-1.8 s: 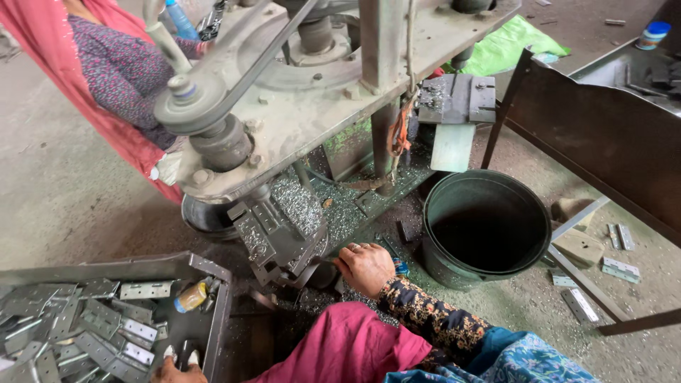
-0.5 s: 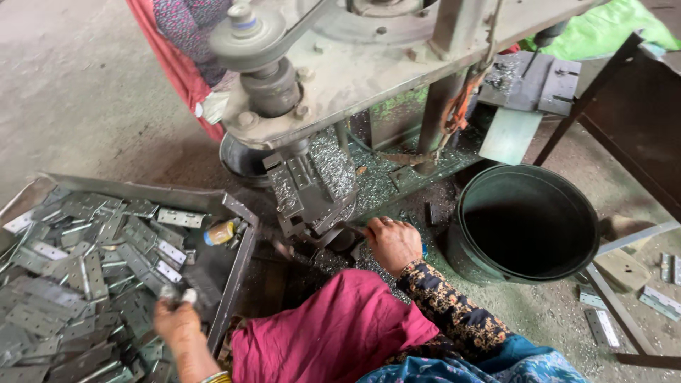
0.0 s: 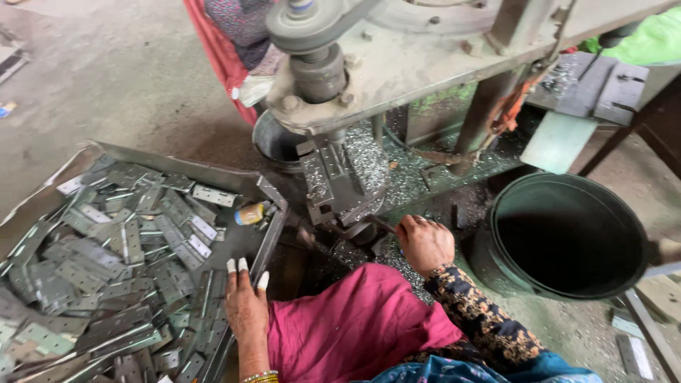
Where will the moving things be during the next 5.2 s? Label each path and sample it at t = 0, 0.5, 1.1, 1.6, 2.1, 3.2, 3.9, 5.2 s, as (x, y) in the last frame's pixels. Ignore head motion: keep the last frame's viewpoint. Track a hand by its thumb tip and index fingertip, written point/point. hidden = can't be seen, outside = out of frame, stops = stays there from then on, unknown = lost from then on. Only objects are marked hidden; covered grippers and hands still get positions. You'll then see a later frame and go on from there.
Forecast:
metal machine lever handle: (387, 226) (385, 225) (386, 227) (400, 248) (396, 243) (397, 233) (382, 224) (384, 224)
steel hinge with holes: (243, 289) (284, 236) (334, 168) (335, 157) (330, 152) (330, 157) (344, 195) (342, 181)
left hand: (256, 277)/(242, 262) (266, 242)/(274, 223) (362, 210)/(346, 195) (356, 194)/(338, 180) (345, 183)/(334, 172) (337, 169)/(326, 154) (350, 211)/(344, 198) (355, 193)/(335, 180)
right hand: (397, 227)/(406, 227) (395, 225)/(405, 226) (397, 237)/(405, 227) (399, 257)/(413, 255) (400, 255)/(412, 252) (402, 252)/(411, 246) (391, 201)/(399, 202) (395, 221)/(404, 214)

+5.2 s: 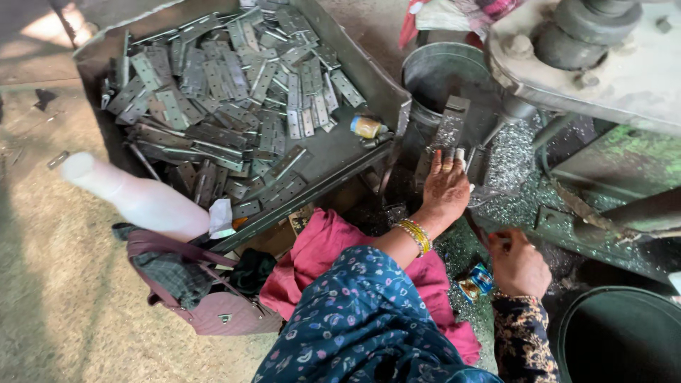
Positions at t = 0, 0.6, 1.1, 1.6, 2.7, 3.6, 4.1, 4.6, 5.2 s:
metal machine lever handle: (478, 231) (477, 238) (469, 244) (473, 243) (471, 241) (484, 237) (481, 235) (476, 235) (477, 242)
steel hinge with holes: (468, 165) (466, 163) (468, 158) (468, 157) (479, 133) hidden hidden hidden hidden
steel hinge with holes: hidden hidden hidden hidden hidden (302, 166) (326, 146) (332, 144) (477, 143)
left hand: (472, 185)/(462, 159) (470, 184)/(461, 160) (472, 178)/(462, 151) (472, 177)/(464, 154) (474, 152)/(472, 133) (313, 166)/(303, 153) (320, 148)/(316, 144) (335, 147)/(333, 137) (471, 191)/(459, 168)
right hand: (492, 236)/(504, 236) (475, 249)/(489, 249) (468, 260)/(481, 268) (468, 260)/(480, 268) (467, 262)/(479, 269) (506, 235)/(510, 242) (498, 242)/(504, 247) (484, 247)/(494, 246) (474, 258)/(487, 256)

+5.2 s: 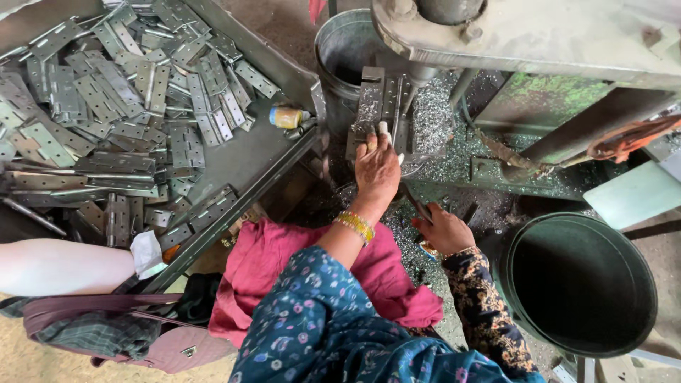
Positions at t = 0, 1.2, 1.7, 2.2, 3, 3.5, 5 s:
steel hinge with holes: (396, 109) (399, 97) (398, 97) (399, 112) (392, 135) (395, 131) (398, 124)
left hand: (401, 158)/(385, 137) (395, 134)/(391, 123) (398, 120)/(394, 104) (404, 138)/(393, 124) (403, 155)/(387, 135) (402, 154)/(389, 132) (405, 148)/(393, 133)
right hand: (417, 220)/(429, 215) (415, 224)/(428, 230) (416, 225)/(431, 229) (439, 192)/(448, 189) (444, 183)/(448, 187) (422, 202)/(439, 193) (418, 227)/(431, 227)

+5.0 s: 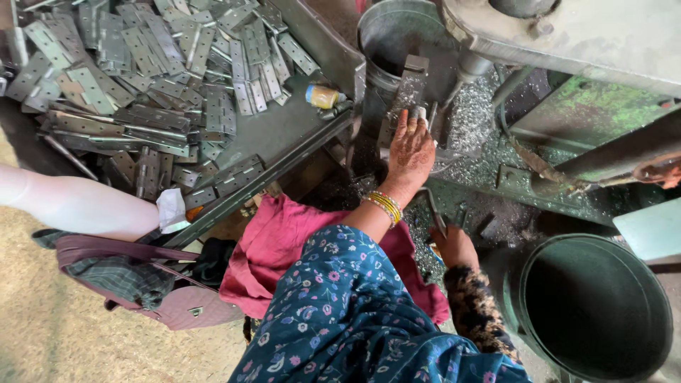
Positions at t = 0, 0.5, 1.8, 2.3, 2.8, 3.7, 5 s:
metal machine lever handle: (436, 214) (436, 212) (433, 212) (433, 212) (439, 204) (441, 198) (443, 191)
steel hinge with holes: (430, 119) (429, 117) (430, 113) (432, 112) (435, 102) (435, 87) hidden
left hand: (434, 144)/(424, 127) (429, 139)/(424, 122) (426, 137)/(421, 120) (429, 132)/(426, 113) (428, 126)/(423, 109) (432, 109)/(429, 89) (320, 146)/(313, 127)
right hand: (433, 225)/(445, 228) (426, 225)/(437, 230) (428, 223)/(442, 231) (432, 228)/(444, 233) (435, 224)/(447, 232) (438, 216)/(450, 223) (458, 204)/(466, 202)

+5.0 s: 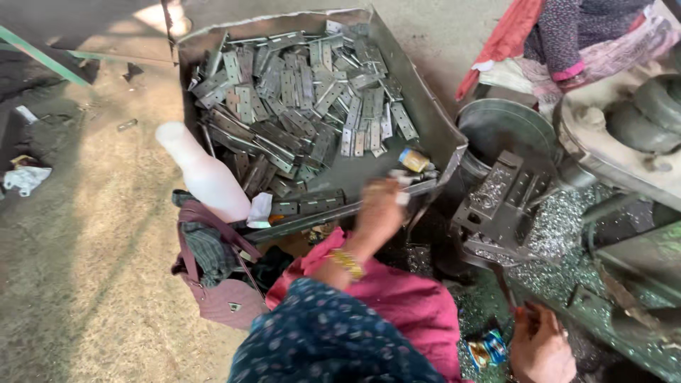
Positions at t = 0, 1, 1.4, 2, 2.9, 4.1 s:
steel hinge with holes: (321, 201) (343, 186) (339, 181) (342, 177) (348, 165) (339, 185)
left hand: (397, 203)/(396, 185) (348, 198)/(338, 185) (344, 183)/(341, 182) (341, 183)/(341, 184) (345, 170)/(341, 159) (342, 192)/(347, 174)
right hand: (519, 310)/(529, 311) (545, 298)/(549, 308) (544, 304)/(546, 312) (542, 304)/(544, 312) (542, 298)/(545, 311) (536, 301)/(537, 311)

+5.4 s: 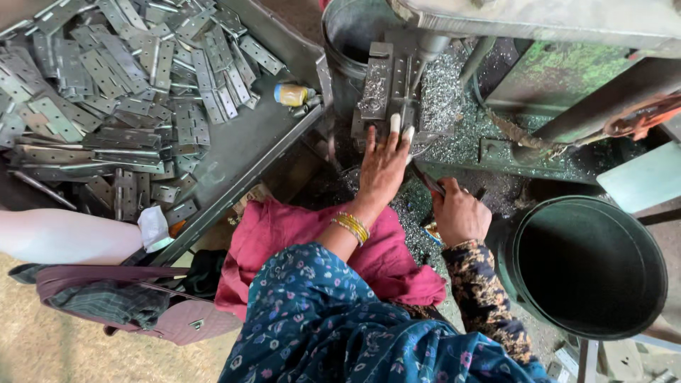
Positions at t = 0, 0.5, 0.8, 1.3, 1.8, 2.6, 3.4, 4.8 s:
metal machine lever handle: (428, 181) (428, 187) (424, 192) (427, 186) (423, 196) (428, 181) (428, 176) (425, 194)
steel hinge with holes: (406, 89) (408, 83) (408, 80) (410, 72) (412, 60) (406, 83) (406, 119) (407, 80)
left hand: (405, 155)/(406, 134) (415, 130)/(396, 107) (406, 129)/(398, 108) (405, 118)/(400, 103) (406, 105)/(400, 91) (417, 119)/(399, 97) (409, 142)/(395, 122) (402, 106)/(396, 94)
right hand: (437, 192)/(446, 187) (425, 204)/(438, 201) (426, 207)/(437, 207) (428, 207)/(442, 214) (423, 210)/(435, 217) (452, 169)/(461, 165) (449, 160)/(455, 164) (421, 209)/(434, 214)

